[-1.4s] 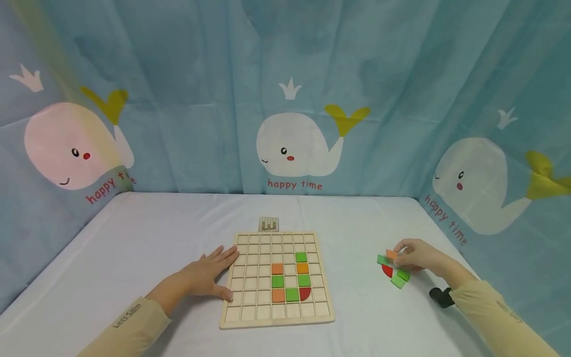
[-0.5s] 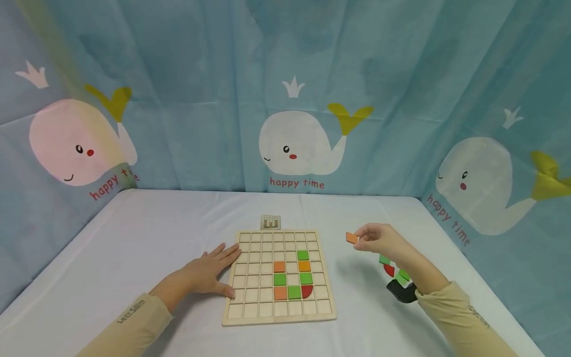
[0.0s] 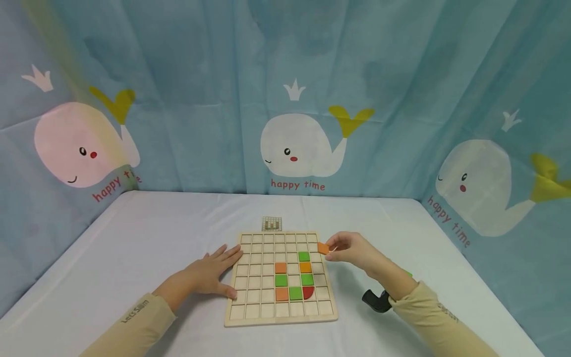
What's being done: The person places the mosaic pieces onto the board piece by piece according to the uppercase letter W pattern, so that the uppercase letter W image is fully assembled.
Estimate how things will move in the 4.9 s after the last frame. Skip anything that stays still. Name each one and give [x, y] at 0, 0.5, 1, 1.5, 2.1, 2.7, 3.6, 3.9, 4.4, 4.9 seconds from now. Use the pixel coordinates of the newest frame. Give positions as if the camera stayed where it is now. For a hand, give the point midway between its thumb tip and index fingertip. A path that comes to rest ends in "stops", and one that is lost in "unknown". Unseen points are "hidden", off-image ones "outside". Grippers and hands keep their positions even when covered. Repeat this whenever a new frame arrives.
orange square tile: [323, 248] [298, 250] [276, 259] [262, 263] [256, 267] stops
right hand: [322, 255] [296, 257] [271, 265] [258, 267] [252, 271] [253, 274] [283, 256] [304, 250] [338, 242] [364, 243]

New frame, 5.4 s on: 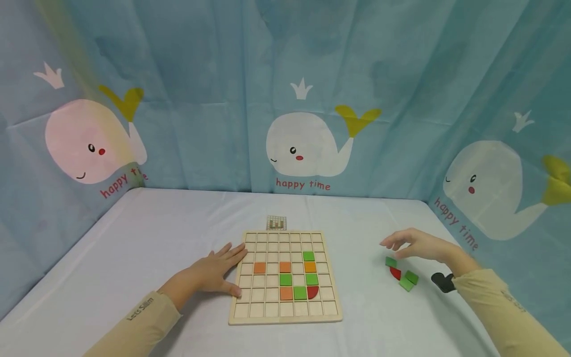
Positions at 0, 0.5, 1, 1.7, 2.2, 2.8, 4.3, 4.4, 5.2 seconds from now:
mint green square tile: [391, 262] [391, 262] [391, 261] [389, 260] [386, 256] [374, 245] [325, 244] [321, 245] [295, 273]
right hand: [384, 253] [389, 263] [388, 266] [386, 266] [385, 261] [370, 252] [322, 251] [318, 252] [289, 279]

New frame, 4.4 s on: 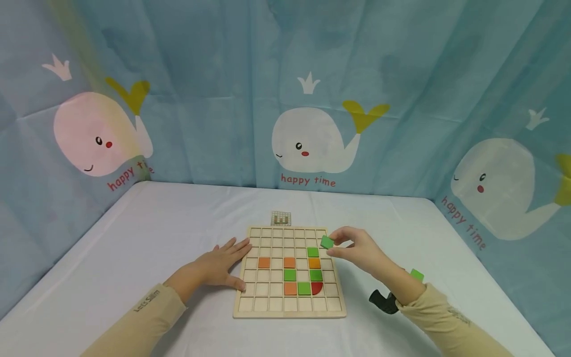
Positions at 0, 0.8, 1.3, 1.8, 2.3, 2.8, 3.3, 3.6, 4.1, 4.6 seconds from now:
mint green square tile: [327, 242] [300, 269] [289, 277] [279, 286] stops
right hand: [323, 249] [293, 275] [283, 284] [276, 292] [272, 297] [273, 295] [290, 275] [310, 261] [345, 250] [372, 253]

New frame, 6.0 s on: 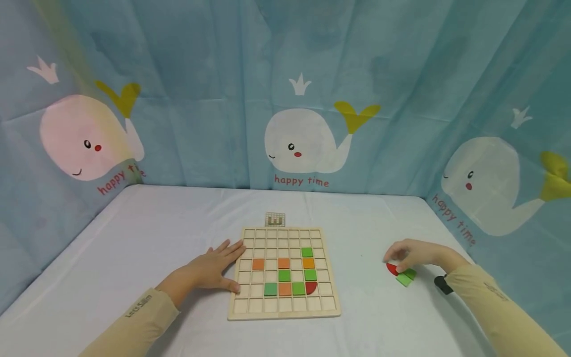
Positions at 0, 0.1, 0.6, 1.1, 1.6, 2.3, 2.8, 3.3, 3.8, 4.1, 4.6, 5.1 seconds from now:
red quarter-circle tile: [393, 269] [393, 268] [393, 268] [394, 266] [388, 256] [366, 245] [343, 247] [322, 255] [304, 265] [295, 268] [279, 274] [263, 280]
right hand: [387, 270] [387, 271] [390, 271] [393, 267] [386, 259] [361, 243] [339, 245] [316, 253] [297, 263] [288, 267] [271, 273] [256, 280]

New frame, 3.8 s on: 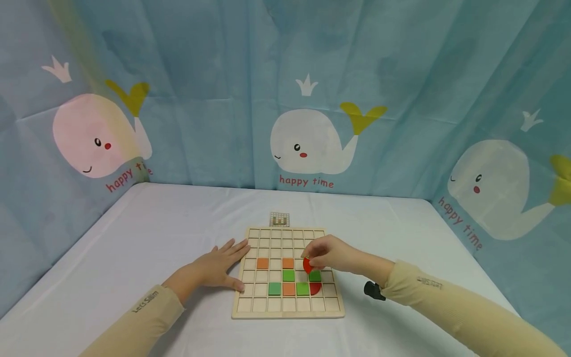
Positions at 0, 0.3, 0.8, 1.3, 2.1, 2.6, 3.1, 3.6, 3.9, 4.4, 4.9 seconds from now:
red quarter-circle tile: [308, 265] [299, 268] [283, 273] [268, 279] [260, 288] stops
right hand: [301, 263] [292, 267] [275, 273] [260, 279] [255, 289] [262, 283] [294, 258] [328, 241] [345, 239] [372, 242] [392, 250]

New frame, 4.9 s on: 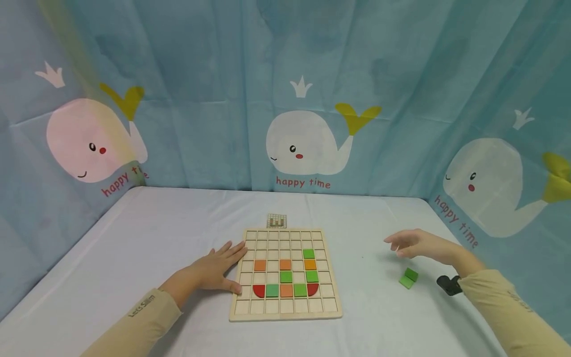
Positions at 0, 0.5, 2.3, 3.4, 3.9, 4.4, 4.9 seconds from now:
bright green square tile: [411, 275] [411, 275] [376, 246] [331, 244] [314, 250] [300, 252] [290, 250]
right hand: [389, 250] [407, 270] [374, 246] [327, 244] [311, 249] [296, 250] [284, 248]

